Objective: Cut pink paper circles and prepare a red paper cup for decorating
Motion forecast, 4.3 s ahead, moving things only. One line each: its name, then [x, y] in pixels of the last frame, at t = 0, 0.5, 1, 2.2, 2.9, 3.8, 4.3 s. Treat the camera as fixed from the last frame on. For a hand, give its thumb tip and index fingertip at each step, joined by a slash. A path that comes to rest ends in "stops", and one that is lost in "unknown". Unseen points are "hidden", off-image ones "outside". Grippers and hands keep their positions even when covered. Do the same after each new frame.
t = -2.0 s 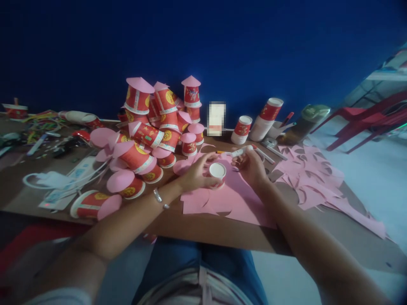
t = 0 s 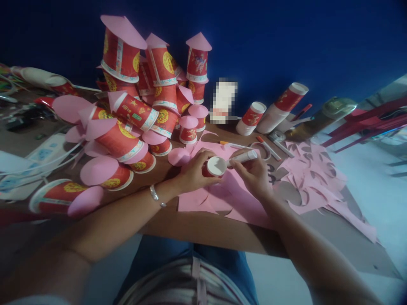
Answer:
left hand: [221, 181]/[217, 159] [221, 182]/[219, 156] [222, 182]/[219, 158] [221, 179]/[215, 157] [221, 183]/[215, 157] [221, 183]/[219, 158] [222, 190]/[222, 158]

